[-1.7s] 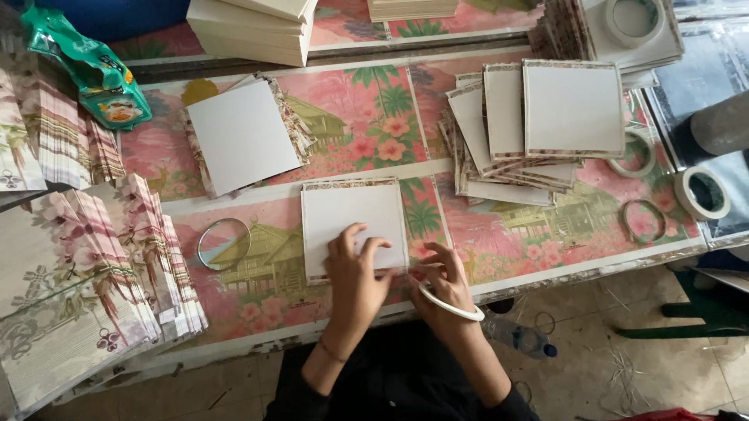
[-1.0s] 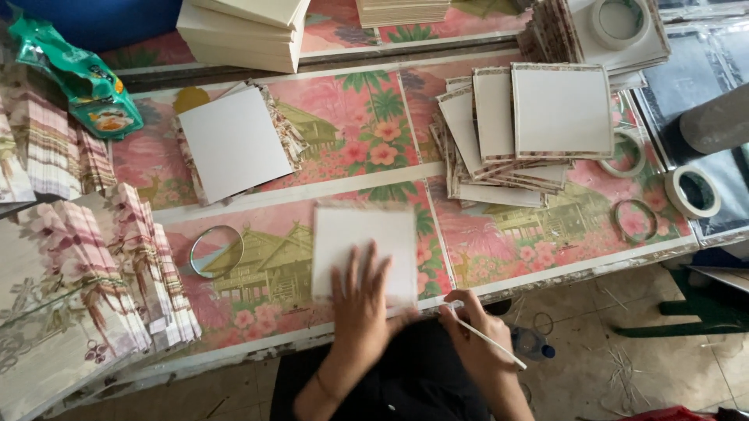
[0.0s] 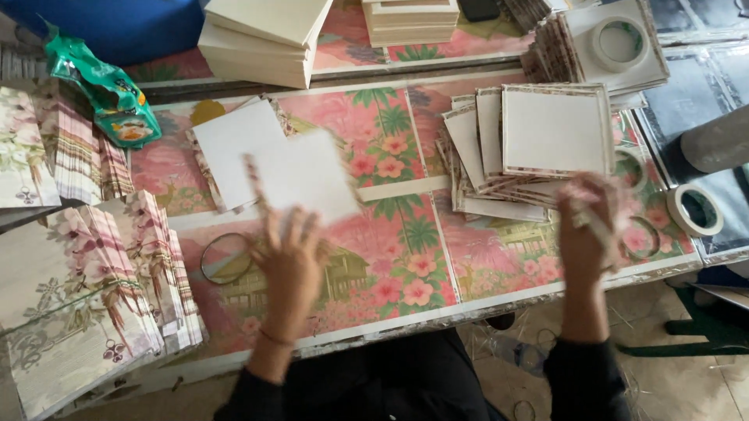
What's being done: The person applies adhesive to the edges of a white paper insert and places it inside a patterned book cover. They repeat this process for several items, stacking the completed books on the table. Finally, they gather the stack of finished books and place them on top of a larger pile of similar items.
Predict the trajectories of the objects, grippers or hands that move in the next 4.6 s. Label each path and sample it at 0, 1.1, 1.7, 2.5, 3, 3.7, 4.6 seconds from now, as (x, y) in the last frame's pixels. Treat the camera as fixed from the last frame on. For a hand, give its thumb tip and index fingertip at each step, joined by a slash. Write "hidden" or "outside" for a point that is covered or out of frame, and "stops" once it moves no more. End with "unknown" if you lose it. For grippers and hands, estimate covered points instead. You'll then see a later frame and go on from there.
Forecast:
white tape roll: (598, 232) (459, 276) (406, 323) (486, 293) (438, 344) (439, 349) (499, 294)
white card with patterned edges: (304, 181) (373, 250) (374, 249) (376, 250) (400, 256) (390, 251) (389, 251)
left hand: (331, 244)/(318, 214) (347, 301)/(345, 290) (345, 307)/(344, 291) (350, 311)/(344, 294) (376, 301)/(365, 282) (373, 315)/(364, 294) (376, 318)/(364, 297)
right hand: (561, 191)/(565, 192) (428, 225)/(416, 227) (360, 310)/(364, 310) (440, 276)/(446, 277) (409, 325)/(409, 322) (393, 320)/(391, 316) (450, 273)/(455, 271)

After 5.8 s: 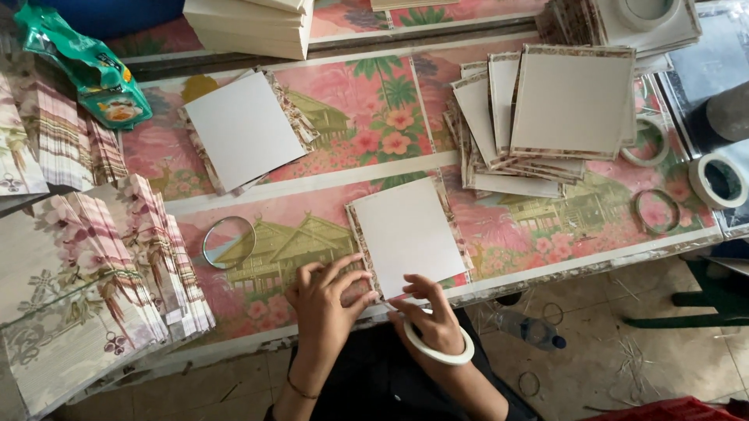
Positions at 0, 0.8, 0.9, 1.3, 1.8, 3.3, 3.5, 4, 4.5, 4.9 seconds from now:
white tape roll: (439, 343) (481, 297) (514, 289) (510, 287) (413, 320) (503, 274) (480, 288) (484, 299) (502, 345) (595, 284)
white card with patterned edges: (408, 236) (401, 236) (403, 236) (403, 236) (395, 231) (392, 235) (378, 229) (377, 229) (380, 246) (475, 210)
left hand: (375, 297)/(369, 279) (378, 301)/(372, 287) (379, 300)/(371, 287) (382, 299)/(369, 284) (373, 282)/(368, 270) (378, 298)/(364, 281) (349, 287)/(327, 268) (427, 274)/(415, 238) (437, 295)/(421, 244) (380, 260)/(353, 226)
right hand: (391, 313)/(390, 302) (430, 281)/(438, 277) (460, 270)/(466, 268) (467, 265)/(475, 265) (377, 297)/(382, 299) (458, 256)/(464, 253) (439, 268)/(445, 265) (447, 272)/(449, 268) (462, 315)/(467, 308) (564, 257)/(577, 242)

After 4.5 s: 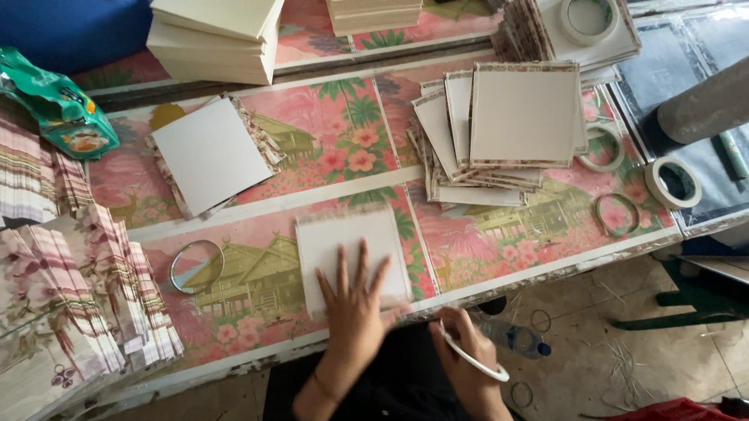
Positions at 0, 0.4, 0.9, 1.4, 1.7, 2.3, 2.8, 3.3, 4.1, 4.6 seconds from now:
white tape roll: (473, 354) (556, 288) (583, 236) (433, 317) (395, 318) (390, 318) (467, 279) (449, 295) (408, 327) (405, 304)
white card with patterned edges: (352, 261) (442, 221) (511, 103) stops
white card with patterned edges: (213, 156) (213, 156) (243, 163) (350, 246) (350, 247) (352, 244) (353, 246) (355, 238) (343, 241) (344, 239)
left hand: (410, 307)/(390, 257) (348, 275)/(320, 242) (294, 223)/(266, 198) (339, 303)/(338, 281) (327, 304)/(326, 298) (332, 307)/(324, 300) (331, 310)/(319, 304) (315, 290)/(305, 280) (344, 310)/(329, 294) (348, 311)/(335, 299)
right hand: (433, 326)/(438, 319) (526, 263)/(537, 248) (549, 192)/(571, 186) (379, 297)/(380, 293) (347, 311)/(348, 307) (349, 301)/(347, 300) (422, 267)/(429, 267) (413, 284)/(416, 280) (363, 307)/(364, 304) (362, 293)/(362, 291)

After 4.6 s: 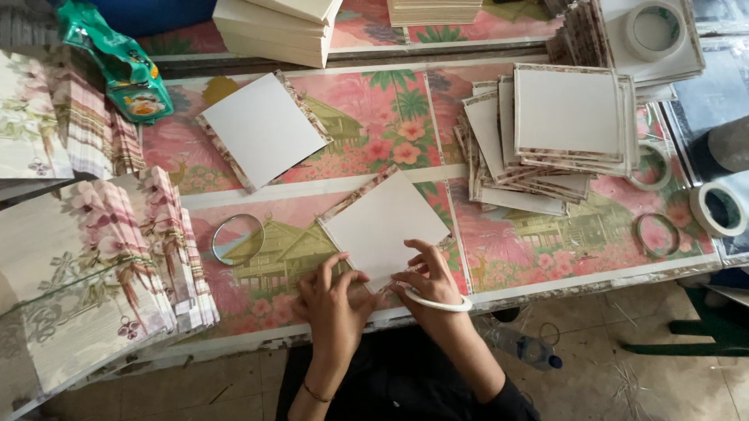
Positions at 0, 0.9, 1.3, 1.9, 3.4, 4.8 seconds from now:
white tape roll: (438, 301) (489, 265) (418, 320) (434, 316) (428, 319) (496, 257)
white card with patterned edges: (385, 229) (391, 226) (394, 233) (393, 233) (396, 242) (389, 230)
left hand: (379, 300)/(367, 288) (365, 292)/(354, 281) (374, 283)/(365, 272) (372, 299)/(368, 281) (364, 270)/(347, 251) (377, 298)/(364, 281)
right hand: (395, 284)/(395, 282) (454, 251)/(457, 253) (385, 309)/(384, 303) (392, 294)/(397, 291) (399, 309)/(397, 307) (452, 246)/(459, 243)

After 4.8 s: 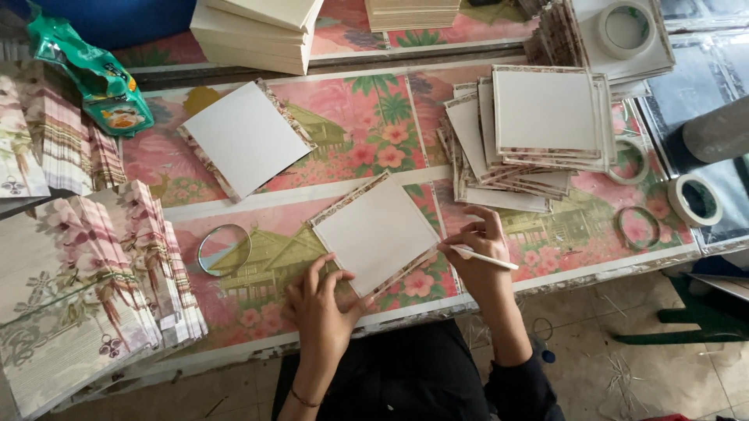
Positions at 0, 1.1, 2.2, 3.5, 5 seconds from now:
white tape roll: (483, 257) (462, 301) (638, 232) (412, 302) (443, 307)
white card with patterned edges: (376, 235) (367, 232) (515, 153) (551, 100) (551, 100)
white card with patterned edges: (247, 139) (247, 139) (247, 139) (369, 234) (381, 237)
left hand: (367, 303)/(353, 286) (409, 277)/(388, 235) (371, 249)/(343, 215) (344, 300)/(341, 289) (342, 271)/(315, 250)
right hand: (440, 248)/(446, 245) (427, 279)/(429, 275) (586, 201)/(614, 191) (370, 301)/(372, 300) (417, 284)/(416, 278)

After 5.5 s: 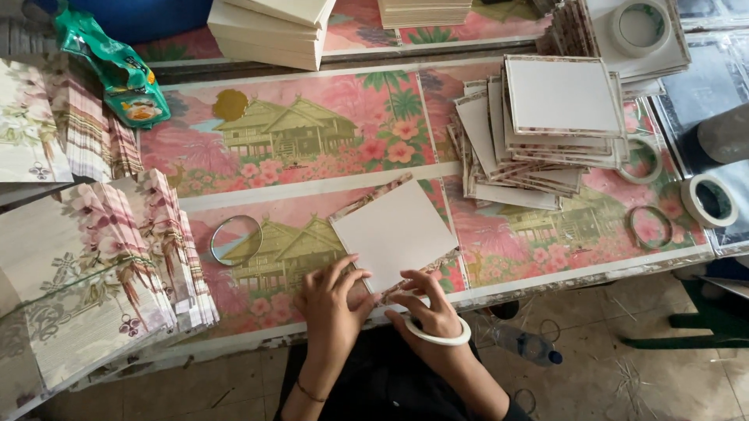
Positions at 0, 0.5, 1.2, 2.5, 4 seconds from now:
white tape roll: (438, 331) (436, 312) (501, 269) (444, 316) (457, 305)
left hand: (377, 296)/(370, 278) (386, 300)/(371, 278) (382, 303)/(370, 280) (383, 298)/(374, 273) (356, 260)/(339, 242)
right hand: (389, 311)/(389, 296) (392, 294)/(397, 292) (456, 253)/(462, 252) (399, 292)/(401, 291) (428, 290)/(428, 289)

